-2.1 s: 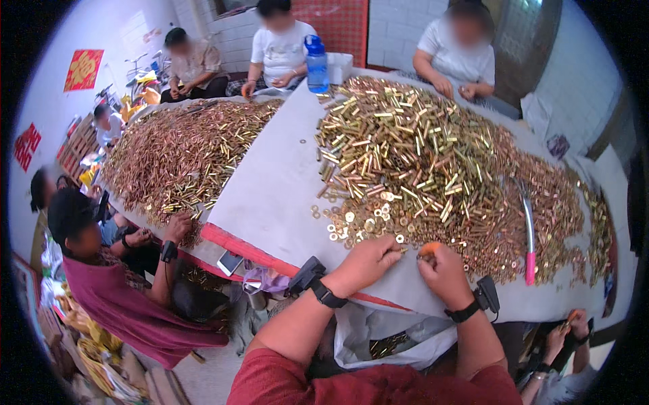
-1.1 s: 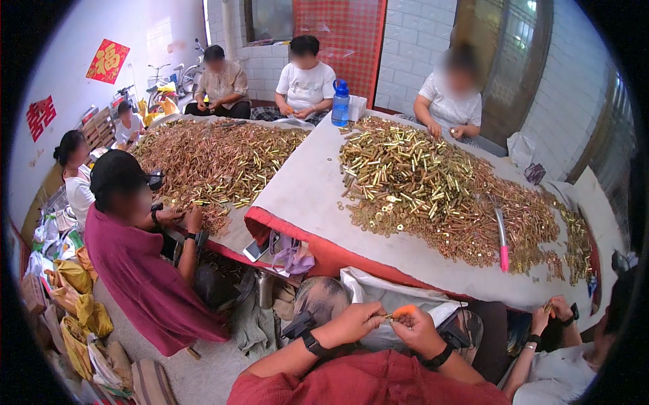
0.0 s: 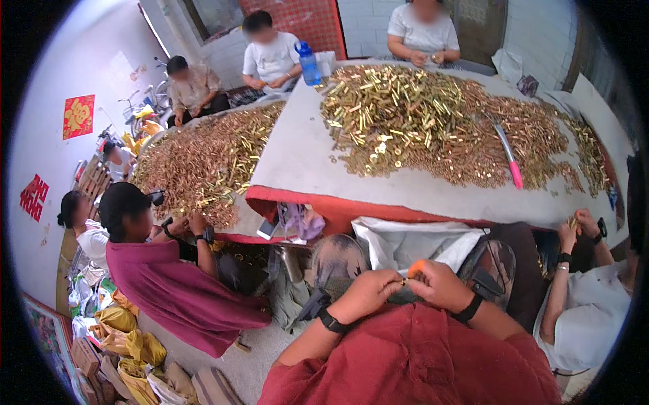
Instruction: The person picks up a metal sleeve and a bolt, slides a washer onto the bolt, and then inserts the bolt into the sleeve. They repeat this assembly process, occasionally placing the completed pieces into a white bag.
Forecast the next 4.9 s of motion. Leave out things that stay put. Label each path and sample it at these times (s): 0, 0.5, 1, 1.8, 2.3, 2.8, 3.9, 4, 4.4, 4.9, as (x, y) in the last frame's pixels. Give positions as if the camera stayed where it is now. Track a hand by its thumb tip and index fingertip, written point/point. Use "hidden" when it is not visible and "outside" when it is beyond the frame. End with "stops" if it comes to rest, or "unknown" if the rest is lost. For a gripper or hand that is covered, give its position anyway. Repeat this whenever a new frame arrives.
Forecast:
assembled brass sleeve anchor bolt: (403, 282) (396, 273) (402, 267) (395, 260) (397, 261) (395, 261) hidden hidden hidden hidden
left hand: (400, 286)/(398, 281) (393, 279)/(390, 277) (400, 273)/(398, 271) (393, 267)/(392, 267) (394, 266)/(392, 266) (394, 266)/(391, 267) (412, 290)/(415, 290) (411, 290)/(413, 289) (341, 173)/(341, 165) (350, 146)/(353, 133)
right hand: (408, 284)/(411, 275) (404, 276)/(406, 264) (412, 265)/(407, 262) (412, 261)/(406, 257) (411, 261)/(404, 260) (410, 264)/(403, 262) (416, 242)/(413, 224) (415, 244)/(412, 226) (420, 205)/(414, 196) (426, 168)/(423, 162)

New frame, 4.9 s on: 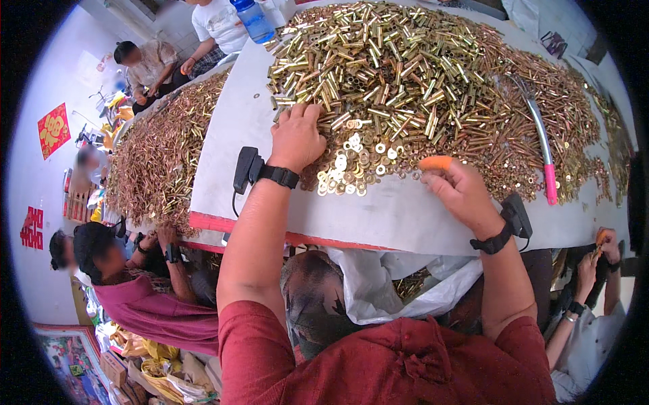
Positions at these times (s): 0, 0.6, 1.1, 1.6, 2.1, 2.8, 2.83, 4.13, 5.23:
bunch of brass sleeves: (302, 109) (263, 123) (279, 139) (289, 129) (269, 130) (298, 114) (300, 113) (376, 162) (377, 180)
left hand: (313, 133)/(317, 112) (271, 132)/(267, 139) (280, 142)/(273, 137) (297, 141)/(287, 134) (284, 133)/(277, 126) (302, 131)/(302, 124) (302, 129)/(302, 123) (394, 167)/(393, 149) (396, 184)/(396, 173)
right hand: (428, 179)/(424, 166) (430, 163)/(423, 150) (431, 169)/(423, 155) (420, 173)/(414, 160) (422, 171)/(416, 157) (421, 173)/(414, 159) (421, 172)/(415, 158) (417, 175)/(419, 133) (419, 149)/(415, 139)

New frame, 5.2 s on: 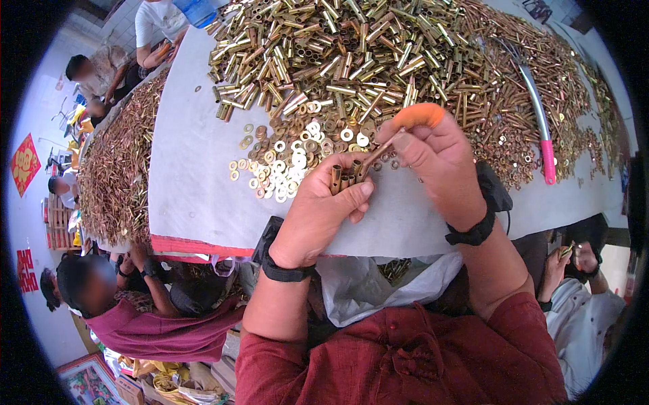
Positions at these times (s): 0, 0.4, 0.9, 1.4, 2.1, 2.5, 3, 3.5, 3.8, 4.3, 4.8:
bunch of brass sleeves: (347, 177) (345, 183) (322, 167) (327, 181) (302, 168) (302, 174) (284, 172) (292, 185) (327, 192) (329, 188) (328, 185)
brass threaded bolt: (381, 151) (370, 192) (335, 190) (344, 179) (356, 164) (342, 175) (309, 171) (306, 173) (351, 182) (354, 181) (353, 174)
left hand: (371, 182)/(369, 165) (370, 184)/(367, 163) (339, 161)/(343, 149) (344, 185)/(347, 169) (316, 163)/(322, 148) (322, 172)/(321, 154) (298, 161)/(302, 159) (319, 181)/(313, 182) (348, 196)/(338, 191) (352, 192)/(346, 185) (352, 188)/(345, 181)
right hand: (399, 137)/(393, 124) (370, 183)/(367, 164) (364, 182)/(362, 130) (367, 186)/(354, 161) (368, 172)/(364, 155) (361, 187)/(355, 173) (356, 184)/(351, 145) (361, 185)/(366, 180) (366, 182)/(367, 170) (366, 187)/(360, 173) (397, 184)/(404, 173)

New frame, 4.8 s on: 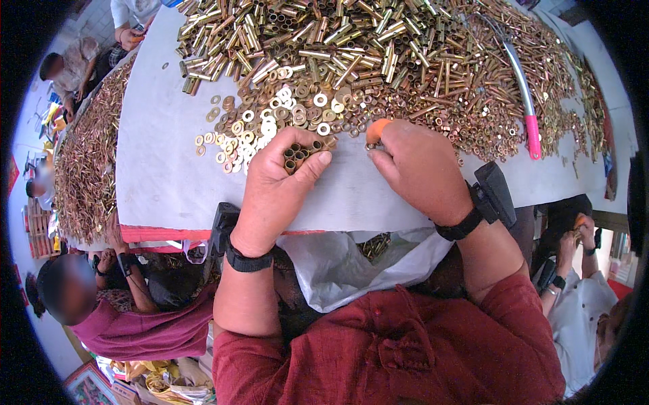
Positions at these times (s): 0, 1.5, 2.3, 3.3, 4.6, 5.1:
bunch of brass sleeves: (301, 155) (319, 169) (309, 156) (306, 153) (278, 147) (246, 147)
brass threaded bolt: (329, 143) (340, 165) (338, 145) hidden hidden hidden
brass threaded bolt: hidden hidden hidden (413, 84) (331, 150) (268, 148)
left hand: (328, 157)/(319, 151) (335, 174)/(329, 163) (331, 160)/(323, 155) (334, 161)/(325, 151) (298, 138)/(297, 125) (262, 133)/(262, 136)
right hand: (376, 153)/(384, 142) (356, 158)/(359, 149) (359, 140)/(349, 143) (414, 99)/(415, 85) (348, 164)/(332, 114) (321, 168)/(319, 144)

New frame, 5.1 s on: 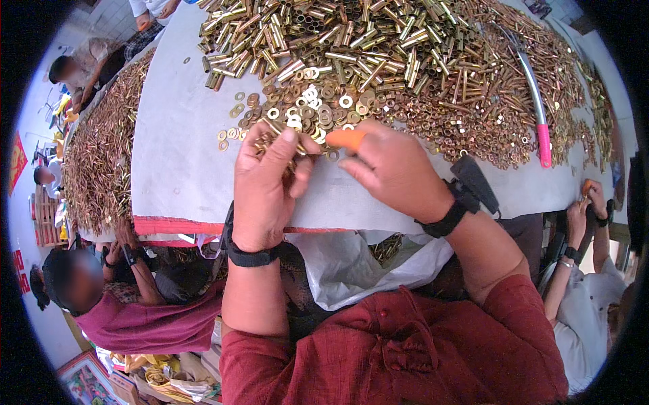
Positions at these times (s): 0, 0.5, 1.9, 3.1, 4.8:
bunch of brass sleeves: (272, 142) (321, 161) (321, 169) (326, 157) (337, 157)
brass threaded bolt: (294, 145) (343, 151) (356, 160) (360, 144) (377, 213)
left hand: (289, 129)/(288, 132) (343, 167)/(333, 161) (347, 173)/(339, 171) (352, 154)/(345, 153) (356, 167)/(358, 135)
right hand: (343, 166)/(341, 144) (358, 142)/(355, 131) (368, 166)/(364, 149) (378, 141)/(369, 136) (452, 110)/(450, 96)

